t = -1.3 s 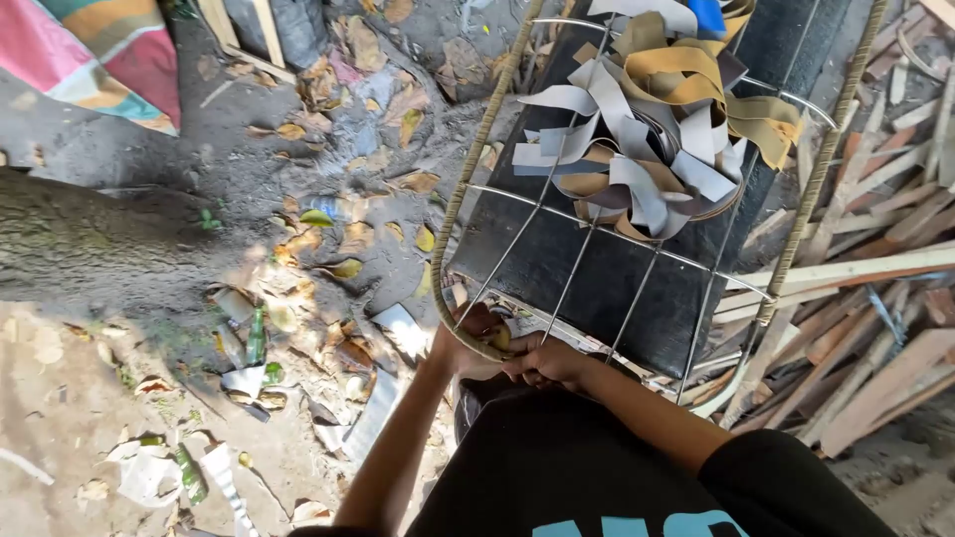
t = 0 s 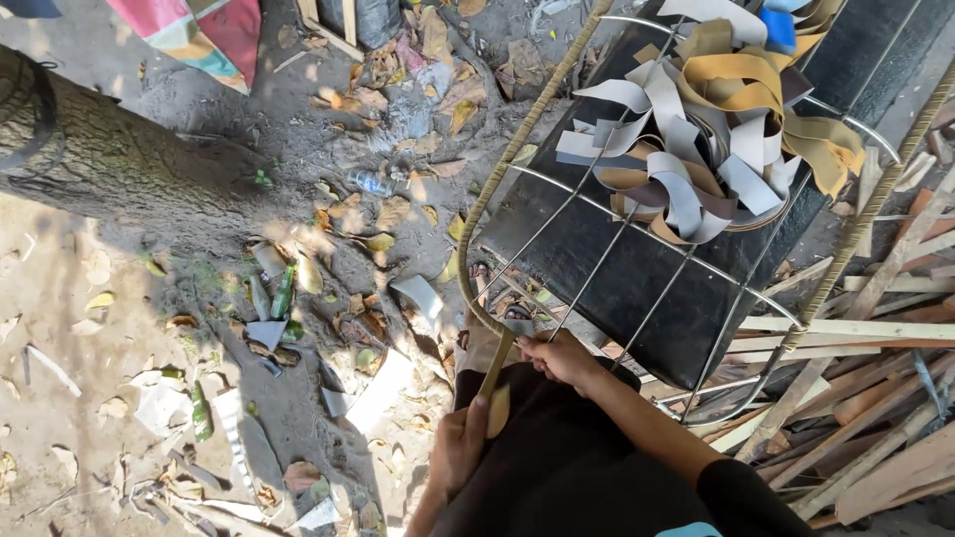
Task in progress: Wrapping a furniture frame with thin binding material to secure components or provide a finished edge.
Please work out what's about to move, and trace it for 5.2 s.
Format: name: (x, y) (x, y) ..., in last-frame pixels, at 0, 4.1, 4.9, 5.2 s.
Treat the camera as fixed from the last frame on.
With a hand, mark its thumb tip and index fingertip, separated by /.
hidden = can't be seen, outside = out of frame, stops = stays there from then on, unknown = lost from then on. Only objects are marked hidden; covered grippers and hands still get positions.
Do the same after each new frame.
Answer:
tan binding strip: (494, 380) (519, 327) (514, 325) (520, 315)
left hand: (485, 392)/(475, 435) (281, 320)/(300, 341) (516, 329)/(508, 324) (512, 312)/(519, 357)
right hand: (520, 338)/(525, 359) (515, 338)/(501, 328) (524, 341)/(512, 336) (526, 342)/(520, 339)

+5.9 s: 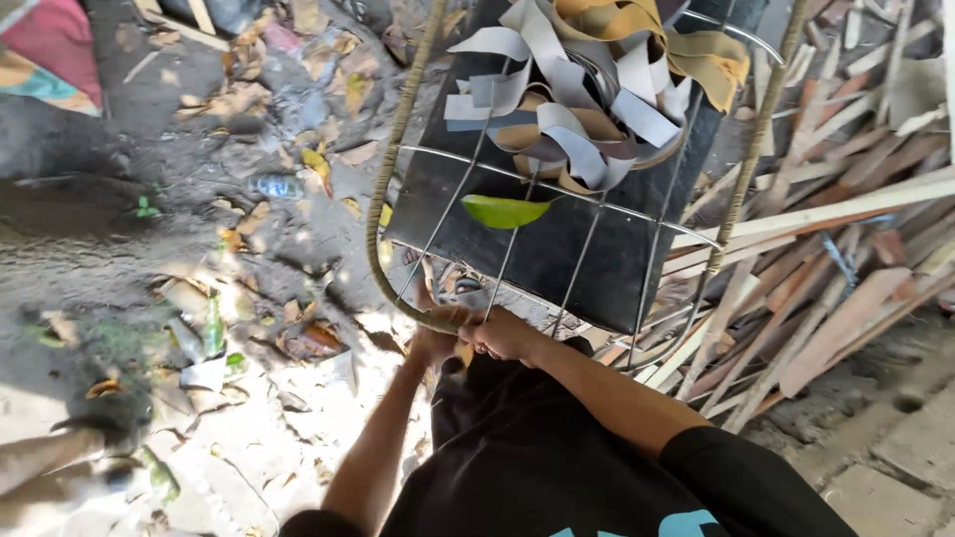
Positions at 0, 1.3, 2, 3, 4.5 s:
metal wire basket frame with wrapped rim: (589, 104) (588, 123) (588, 126) (588, 94) (576, 98)
tan binding strip: (463, 349) (458, 324) (443, 329) (446, 307) (478, 364)
long thin pale cane strip: hidden (747, 499) (734, 518) (816, 419) (585, 389)
left hand: (472, 313)/(462, 315) (447, 331)/(451, 328) (444, 335)/(454, 333) (434, 332)/(446, 326) (460, 337)/(475, 368)
right hand: (461, 330)/(460, 337) (473, 346)/(470, 351) (726, 503)/(708, 483) (783, 405)/(763, 399) (470, 341)/(477, 350)

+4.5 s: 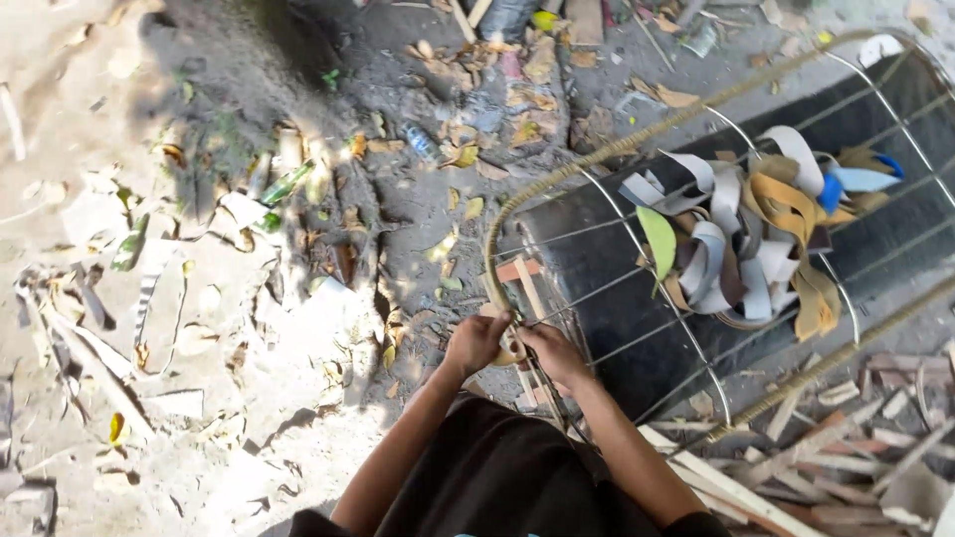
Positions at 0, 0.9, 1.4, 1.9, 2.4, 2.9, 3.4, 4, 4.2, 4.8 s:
metal wire basket frame with wrapped rim: (739, 231) (730, 232) (740, 237) (751, 243) (758, 237) (761, 236) (746, 248) (736, 243) (739, 256) (745, 255)
tan binding strip: (506, 348) (496, 326) (496, 313) (511, 297) (538, 301) (535, 289) (506, 320) (506, 322) (523, 308) (534, 307)
long thin pale cane strip: (575, 425) (554, 409) (550, 397) (546, 386) hidden hidden hidden outside outside outside
left hand: (514, 318)/(499, 350) (504, 344)/(481, 369) (494, 323)/(462, 349) (527, 315)/(516, 311) (531, 313)/(511, 294) (523, 306)/(523, 311) (505, 310)/(487, 353) (519, 316)/(517, 333) (534, 310)/(521, 316) (517, 314)/(507, 295)

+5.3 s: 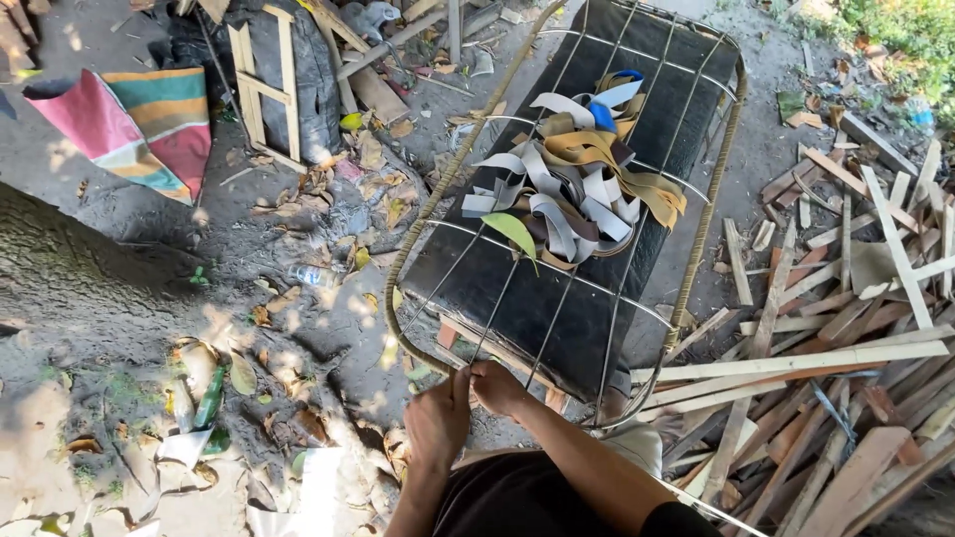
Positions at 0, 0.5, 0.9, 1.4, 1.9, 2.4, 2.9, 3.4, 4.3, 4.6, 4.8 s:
tan binding strip: (460, 379) (451, 392) (455, 369) (464, 357) (448, 379) (460, 383) (455, 377) (458, 379) (467, 384) (456, 378) (456, 379)
long thin pale cane strip: (694, 500) (675, 494) (697, 508) (725, 525) (723, 521) (725, 522) (751, 532) (742, 528) outside stops
left hand: (466, 372)/(465, 411) (454, 403)/(451, 439) (455, 367)/(457, 370) (458, 360)/(448, 365) (446, 377)/(440, 382) (468, 394)/(476, 417) (464, 380)/(468, 394) (459, 391)/(457, 397) (464, 389)/(465, 401) (468, 388)/(443, 383) (468, 388)/(445, 387)
right hand: (474, 381)/(455, 387) (476, 389)/(478, 394) (471, 383)/(465, 390) (473, 386)/(462, 393) (469, 386)/(464, 389) (464, 388)/(460, 392) (476, 380)/(476, 384) (475, 374)/(486, 377) (473, 400)/(477, 394) (468, 402)/(469, 405) (467, 399)/(471, 397)

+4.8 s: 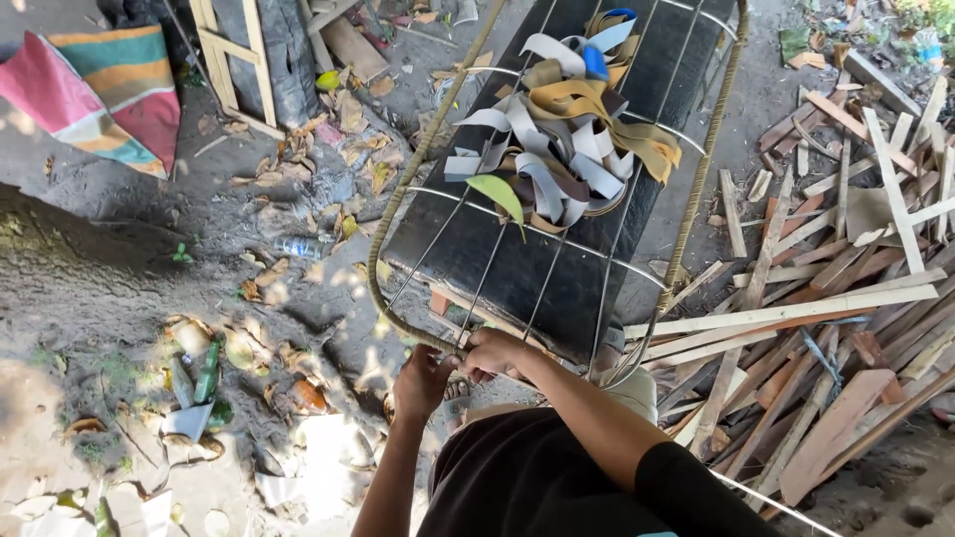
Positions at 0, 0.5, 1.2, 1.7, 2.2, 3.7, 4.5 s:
metal wire basket frame with wrapped rim: (560, 157) (573, 142) (579, 148) (593, 139) (590, 152) (547, 151) (564, 144)
tan binding strip: (646, 142) (646, 142) (645, 140) (639, 112) (616, 31) (472, 353) (482, 333)
long thin pale cane strip: (754, 494) hidden hidden hidden hidden (532, 383) hidden
left hand: (460, 357)/(438, 356) (455, 363)/(435, 377) (660, 171)/(679, 157) (671, 113)/(659, 101) outside/(649, 13) (472, 350)/(469, 358) (492, 329)/(485, 331)
right hand: (459, 369)/(464, 366) (473, 354)/(468, 359) (480, 352)/(465, 334) (504, 353)/(490, 341) (486, 356)/(488, 359) (471, 337)/(467, 347) (474, 340)/(486, 358)

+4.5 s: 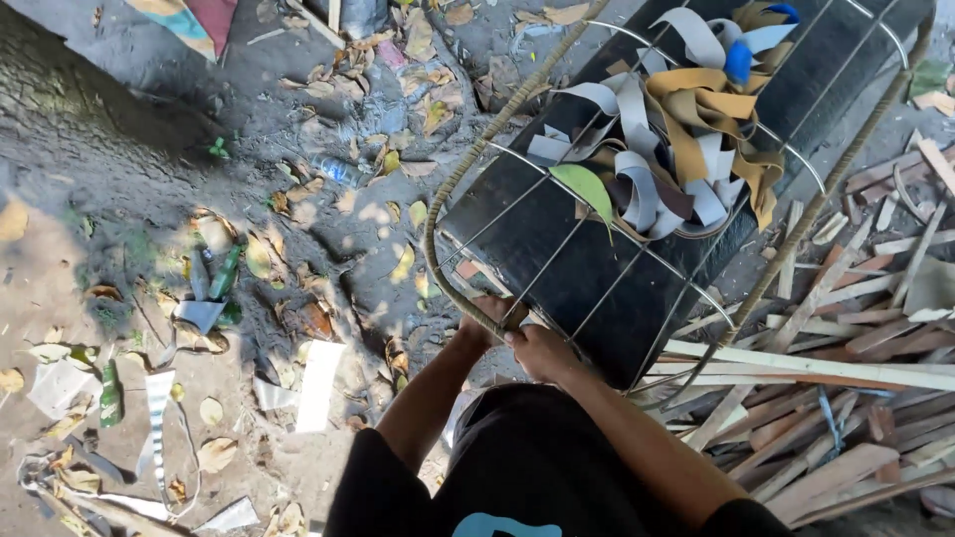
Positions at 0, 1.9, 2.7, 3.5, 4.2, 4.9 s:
metal wire basket frame with wrapped rim: (671, 149) (686, 146) (674, 168) (676, 170) (663, 175) (652, 178)
tan binding strip: (510, 316) (478, 381) (498, 369) (492, 378) (501, 344) (490, 432)
long thin pale cane strip: hidden hidden hidden hidden (610, 445) (651, 479)
right hand: (509, 333)/(515, 353) (512, 364)/(499, 345) (516, 367)/(496, 350) (514, 366)/(517, 360) (526, 356)/(508, 340) (487, 477)/(501, 469)

